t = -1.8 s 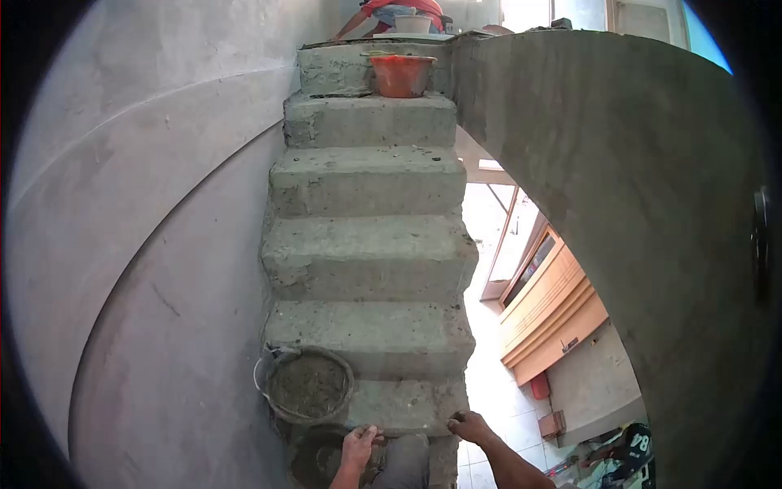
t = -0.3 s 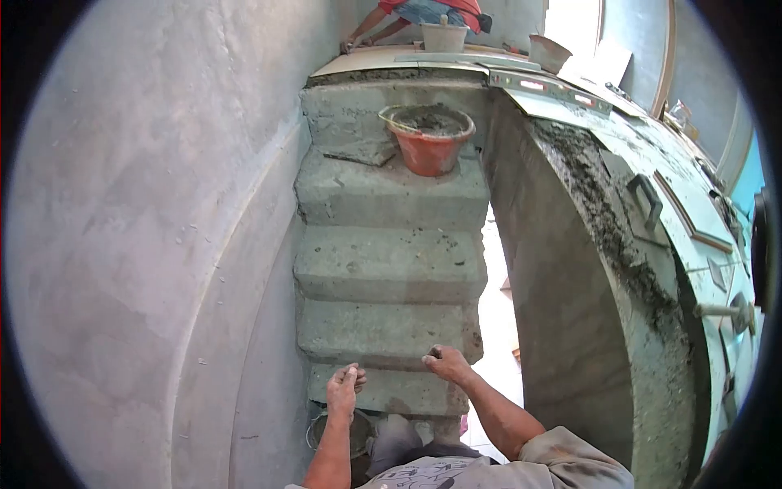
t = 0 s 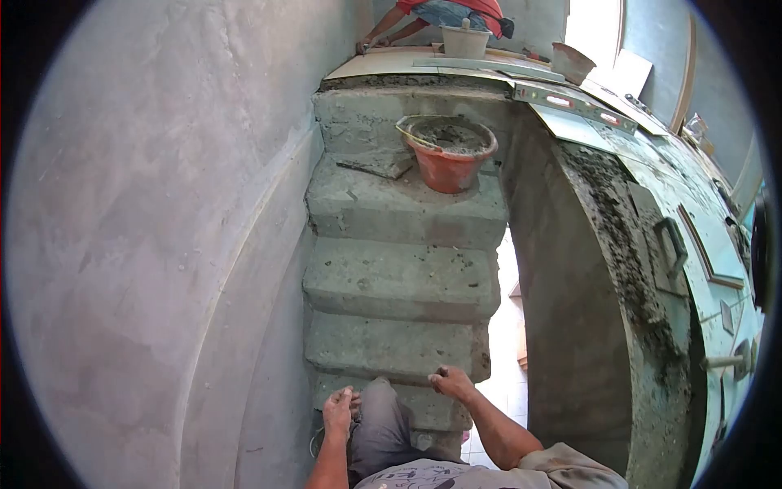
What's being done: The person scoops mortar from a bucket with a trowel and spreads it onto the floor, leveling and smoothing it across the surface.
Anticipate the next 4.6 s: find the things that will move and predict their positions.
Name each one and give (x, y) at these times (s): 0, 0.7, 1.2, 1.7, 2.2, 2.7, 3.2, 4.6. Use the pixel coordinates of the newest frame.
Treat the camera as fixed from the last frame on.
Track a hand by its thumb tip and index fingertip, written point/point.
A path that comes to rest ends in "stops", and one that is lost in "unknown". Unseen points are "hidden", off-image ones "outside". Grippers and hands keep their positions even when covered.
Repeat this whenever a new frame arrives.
rectangular trowel: (660, 242) (660, 242) (660, 242) (660, 242) (652, 229) (683, 193) (681, 342) (709, 267)
left hand: (348, 392)/(352, 390) (310, 219)/(318, 223) (364, 228)/(369, 236) (471, 162)/(469, 176) (483, 119)/(480, 133) (480, 120)/(477, 131) (469, 117)/(468, 130) (459, 114)/(455, 127)
right hand: (432, 378)/(438, 382) (439, 268)/(449, 275) (489, 251)/(492, 265) (585, 168)/(587, 177) (667, 222)/(678, 231) (680, 189)/(687, 193) (685, 306)/(679, 316) (708, 234)/(706, 256)

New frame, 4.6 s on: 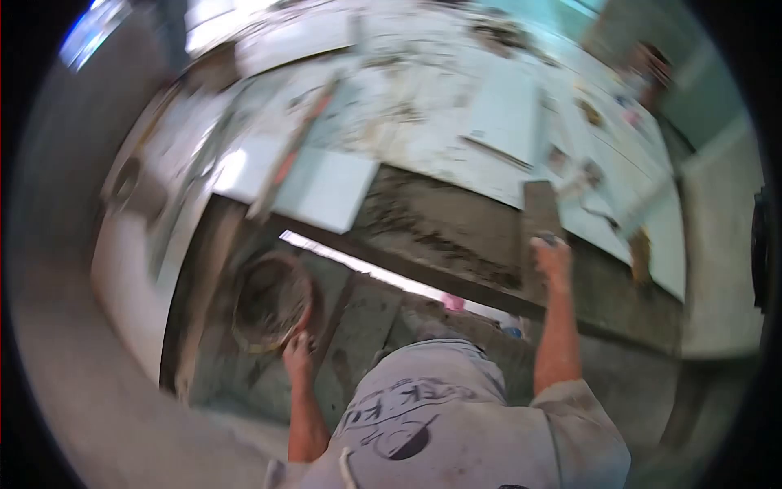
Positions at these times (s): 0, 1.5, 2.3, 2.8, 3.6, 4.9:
rectangular trowel: (541, 235) (299, 307) (293, 301) (286, 315) (282, 320) (604, 297)
left hand: (303, 333)/(305, 332) (248, 341)/(263, 344) (244, 336)/(254, 333) (248, 341)/(262, 337) (260, 406)/(273, 402) (327, 292)/(334, 296)
right hand: (536, 239)/(539, 245) (278, 309)/(288, 306) (271, 312)/(281, 303) (268, 311)/(276, 312) (269, 319)/(281, 322) (588, 303)/(595, 306)

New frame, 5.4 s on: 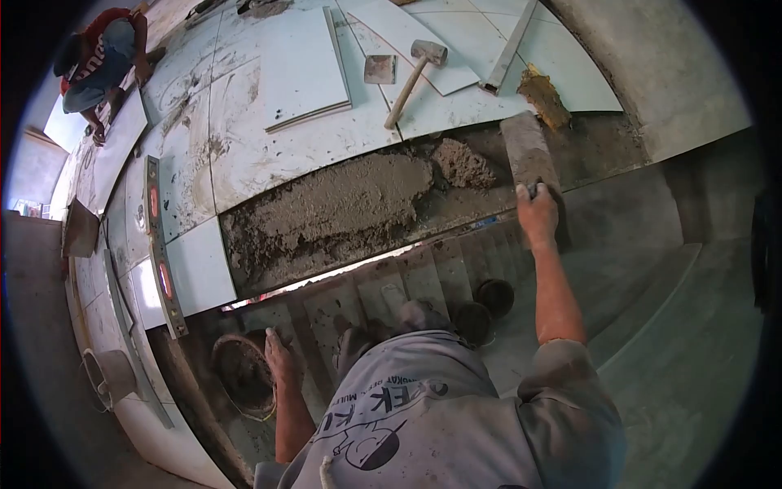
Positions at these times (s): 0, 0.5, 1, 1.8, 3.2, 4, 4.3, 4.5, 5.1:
rectangular trowel: (532, 171) (490, 175) (450, 195) (413, 202) (444, 201) (266, 289) (254, 344) (207, 358) (219, 353)
left hand: (269, 331)/(280, 328) (270, 338)/(279, 333) (288, 364)/(296, 363) (285, 341)/(294, 339) (271, 379)/(279, 376) (264, 399)/(275, 394) (267, 414)/(281, 415) (260, 423)/(273, 417) (253, 420)/(269, 406)
right hand: (520, 188)/(528, 192) (492, 174)/(508, 176) (454, 188)/(462, 204) (422, 214)/(440, 215) (449, 184)/(454, 201) (265, 290)/(282, 290) (263, 349)/(263, 335) (222, 369)/(222, 362) (231, 361)/(230, 354)

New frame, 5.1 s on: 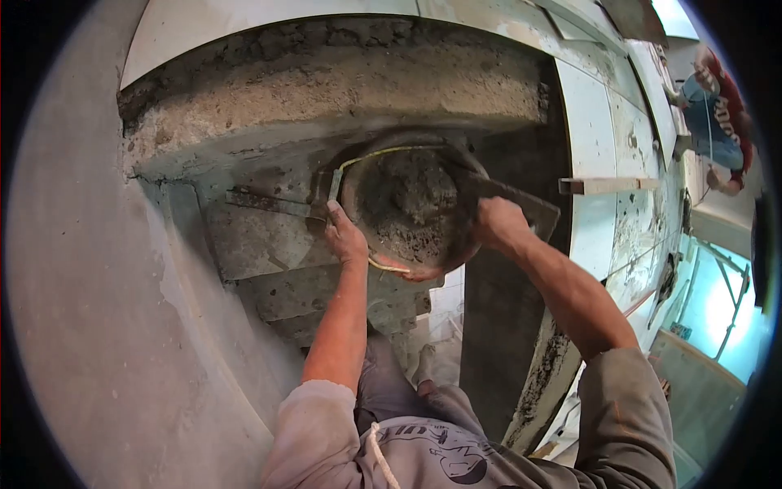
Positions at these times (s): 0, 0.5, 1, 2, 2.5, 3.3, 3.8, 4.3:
rectangular trowel: (495, 204) (461, 211) (451, 237) (456, 256) (519, 344) (537, 457) (513, 471) (511, 472)
red mortar bucket with yellow handle: (411, 205) (413, 203) (414, 204) (421, 206) (458, 220) stops
left hand: (333, 198)/(342, 214) (332, 196)/(338, 206) (333, 198)/(337, 207) (333, 203)/(332, 213) (362, 282)/(355, 287) (460, 314)/(442, 309) (500, 314)/(487, 316) (521, 344)/(510, 338)
right hand: (480, 226)/(486, 224) (435, 224)/(452, 227) (427, 239)/(442, 245) (452, 257)/(456, 270) (525, 348)/(517, 357) (540, 460)/(531, 462) (513, 466)/(509, 472) (511, 464)/(508, 468)

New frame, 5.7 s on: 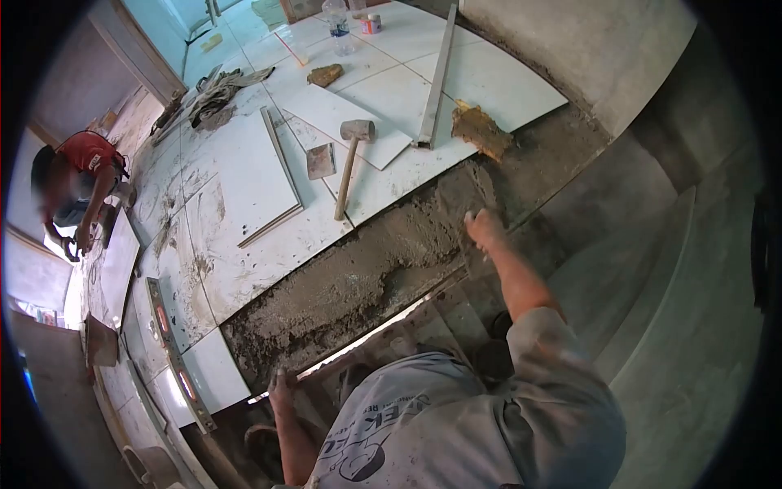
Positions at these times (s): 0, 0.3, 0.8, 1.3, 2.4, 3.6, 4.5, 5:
rectangular trowel: (470, 220) (475, 228) (484, 209) (497, 198) (483, 237) (317, 331) (245, 442) (279, 461)
red mortar bucket with yellow handle: (265, 449) (265, 449) (265, 449) (265, 449) (265, 449) (265, 449) (283, 459) (282, 457)
left hand: (284, 370)/(288, 370) (309, 388)/(313, 390) (300, 406)/(305, 409) (293, 384)/(297, 388) (298, 401)/(302, 406) (328, 457)/(338, 458) outside/(306, 484) outside/(311, 478)
right hand: (469, 213)/(477, 228) (484, 219)/(494, 228) (490, 201)/(497, 213) (503, 191)/(510, 194) (488, 224)/(497, 232) (313, 324)/(331, 332) (259, 450)/(258, 445) (283, 465)/(282, 457)

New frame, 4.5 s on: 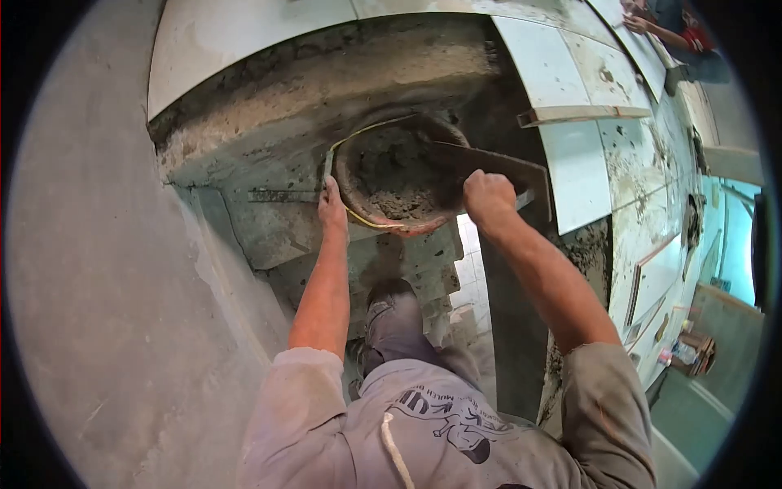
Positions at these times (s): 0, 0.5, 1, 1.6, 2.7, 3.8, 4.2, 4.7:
rectangular trowel: (491, 171) (438, 209) (411, 209) (434, 219) (560, 329) (621, 319) (613, 280) (607, 285)
red mortar bucket with yellow handle: (401, 175) (400, 172) (399, 167) (434, 166) (402, 183) (422, 190) stops
left hand: (331, 176)/(335, 187) (330, 181)/(341, 195) (331, 178)/(339, 188) (385, 183)/(394, 203) (346, 209)/(348, 216) (426, 259)/(414, 260) (482, 231)/(461, 228) (466, 227)/(447, 225)
right hand: (473, 191)/(479, 191) (431, 216)/(448, 222) (395, 190)/(411, 206) (427, 199)/(432, 220) (560, 344)/(549, 344) (625, 331)/(621, 336) (620, 289)/(618, 292) (611, 297)/(610, 301)

